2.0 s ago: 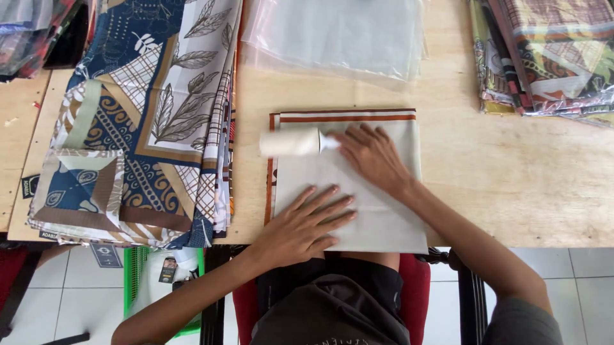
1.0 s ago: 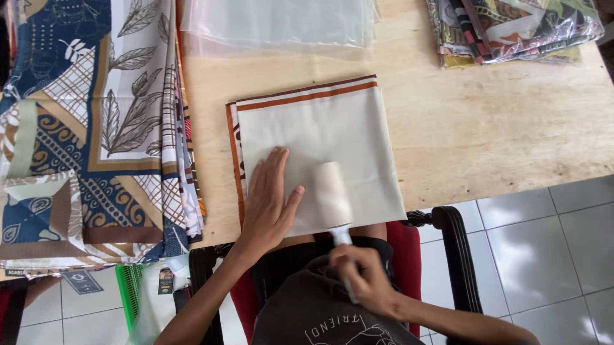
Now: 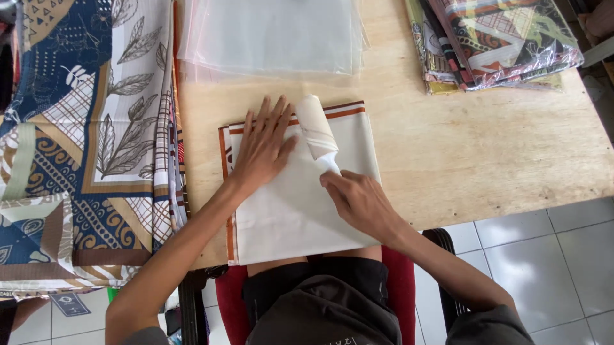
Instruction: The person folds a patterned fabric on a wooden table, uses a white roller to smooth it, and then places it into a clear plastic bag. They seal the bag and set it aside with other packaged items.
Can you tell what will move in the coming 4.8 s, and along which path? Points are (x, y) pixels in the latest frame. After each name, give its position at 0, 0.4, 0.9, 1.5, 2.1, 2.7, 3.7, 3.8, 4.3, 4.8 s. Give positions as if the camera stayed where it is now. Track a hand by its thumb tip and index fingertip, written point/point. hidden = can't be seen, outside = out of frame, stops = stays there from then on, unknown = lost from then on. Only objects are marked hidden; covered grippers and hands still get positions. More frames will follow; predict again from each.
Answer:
white lint roller: (318, 131) (393, 111) (373, 173) (383, 107) (388, 249) (356, 120) (240, 127) (237, 118) (236, 141) (247, 151)
left hand: (296, 137)/(292, 107) (296, 141)/(296, 108) (391, 258)/(415, 218) (385, 189)/(399, 169) (370, 148)/(387, 128) (380, 265)/(406, 229) (315, 257)/(329, 220) (314, 258)/(327, 221) (298, 250)/(310, 216) (184, 174)/(187, 160)
right hand: (332, 184)/(329, 191) (392, 162)/(385, 163) (407, 187)/(403, 173) (409, 127)/(408, 113) (427, 244)/(423, 230) (388, 124)/(384, 112) (275, 128)/(269, 117) (275, 123)/(271, 111) (274, 137)/(265, 126) (289, 157)/(283, 148)

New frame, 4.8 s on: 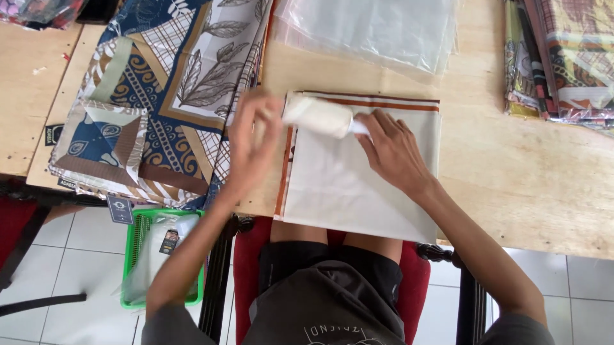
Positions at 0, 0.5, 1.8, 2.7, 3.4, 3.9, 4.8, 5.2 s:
white lint roller: (322, 117) (315, 232) (444, 184) (427, 88) (421, 88) (421, 110) (392, 115) (480, 96)
left hand: (277, 115)/(282, 104) (338, 133)/(332, 138) (403, 253)/(421, 234) (415, 246)/(444, 214) (403, 230)/(427, 207) (403, 227)/(430, 204) (343, 110)/(345, 82) (374, 126)/(389, 100)
right hand: (360, 134)/(357, 123) (355, 250)/(353, 229) (461, 213)/(462, 203) (451, 115)/(453, 101) (450, 101)/(450, 89) (452, 124)/(449, 110) (392, 159)/(382, 157) (477, 137)/(461, 135)

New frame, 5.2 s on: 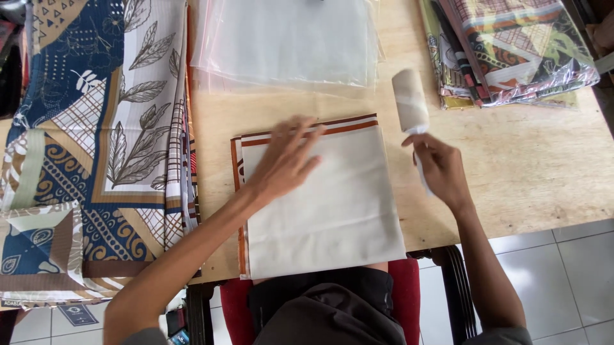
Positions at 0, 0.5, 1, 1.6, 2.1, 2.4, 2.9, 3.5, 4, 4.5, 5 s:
white lint roller: (411, 105) (412, 35) (418, 30) (401, 51) (395, 71) (398, 68) (398, 66) (395, 58) (388, 58) (396, 51) (403, 34)
left hand: (318, 157)/(325, 128) (366, 142)/(376, 143) (359, 140)/(386, 126) (374, 131)/(375, 134) (376, 129)/(383, 133) (384, 121)/(394, 120) (340, 137)/(329, 131) (313, 140)/(280, 143) (283, 127)/(255, 140) (271, 126)/(248, 144) (272, 141)/(259, 131)
right hand: (419, 145)/(404, 146) (401, 76)/(394, 76) (406, 82)/(390, 86) (379, 125)/(375, 107) (381, 143)/(385, 145) (374, 139)/(386, 141) (369, 136)/(379, 134) (376, 112)/(383, 127) (378, 112)/(386, 122) (398, 96)/(391, 102) (368, 78)/(380, 63)

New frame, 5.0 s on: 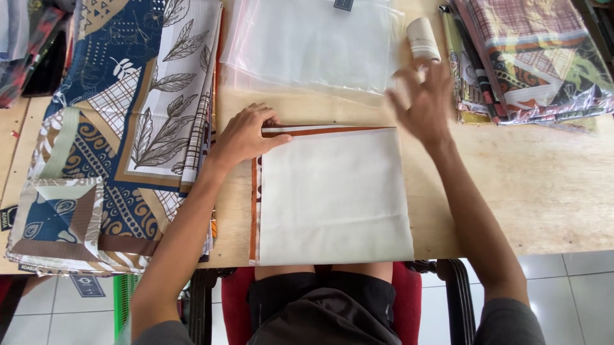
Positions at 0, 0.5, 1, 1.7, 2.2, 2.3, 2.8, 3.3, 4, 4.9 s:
white lint roller: (424, 46) (425, 66) stops
folded cream fabric with orange border: (332, 195) (330, 195) (330, 195) (355, 130) (335, 203) (335, 205) (332, 202) (333, 200) (333, 204) (440, 244)
left hand: (290, 139)/(278, 129) (310, 140)/(312, 116) (316, 160)/(306, 125) (279, 125)/(260, 115) (300, 282)/(288, 232) (301, 253)/(298, 217) (276, 224)/(269, 223) (329, 251)/(332, 213) (301, 271)/(310, 241) (362, 249)/(374, 232)
right hand: (387, 87)/(400, 73) (317, 157)/(321, 125) (355, 157)/(363, 125) (441, 115)/(460, 106) (366, 279)/(372, 251) (361, 250)/(362, 219) (382, 232)/(390, 239) (304, 279)/(314, 231) (330, 272)/(331, 235) (545, 235)/(540, 227)

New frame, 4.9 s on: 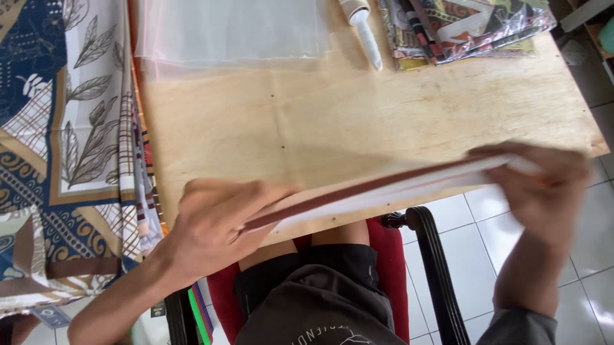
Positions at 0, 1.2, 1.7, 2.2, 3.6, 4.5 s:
folded cream fabric with orange border: (379, 192) (417, 150) (424, 148) stops
clear plastic bag: hidden hidden (234, 9) (232, 22) (236, 123) (244, 140)
left hand: (291, 213)/(293, 192) (366, 141)/(376, 113) (235, 67)/(218, 31) (239, 57)/(236, 58) (268, 194)/(268, 187) (265, 179)/(281, 180)
right hand: (480, 160)/(476, 153) (434, 109)/(447, 78) (279, 68)/(272, 33) (274, 59)/(264, 37) (282, 187)/(281, 192) (280, 202)/(279, 201)

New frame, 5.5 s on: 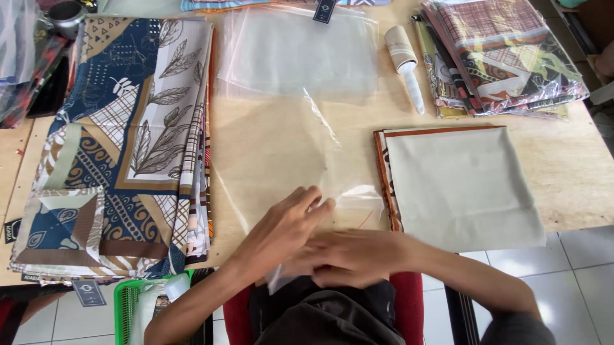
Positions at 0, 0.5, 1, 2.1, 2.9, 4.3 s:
folded cream fabric with orange border: (457, 189) (449, 188) (459, 191) (425, 213) (435, 189) (462, 185)
left hand: (302, 216)/(327, 210) (369, 186)/(365, 159) (394, 145)/(390, 134) (359, 243)/(373, 240) (381, 160)/(380, 161) (339, 258)/(341, 234)
right hand: (316, 280)/(289, 267) (434, 137)/(436, 124) (461, 148)/(459, 130) (455, 273)/(448, 260) (451, 185)/(446, 174) (462, 187)/(489, 196)

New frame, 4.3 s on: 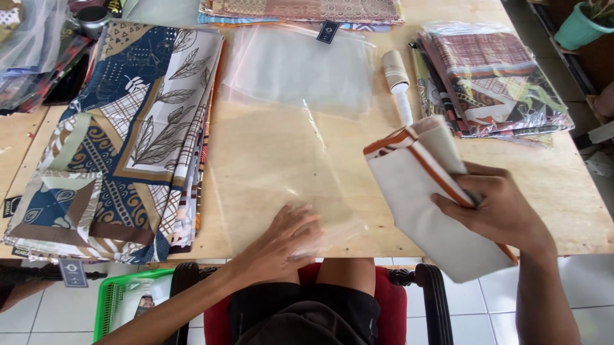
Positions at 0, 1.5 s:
folded cream fabric with orange border: (438, 196) (496, 218)
clear plastic bag: (281, 180) (302, 167)
left hand: (317, 258)/(322, 235) (294, 196)/(303, 189)
right hand: (435, 196)/(459, 205) (505, 225)/(528, 251)

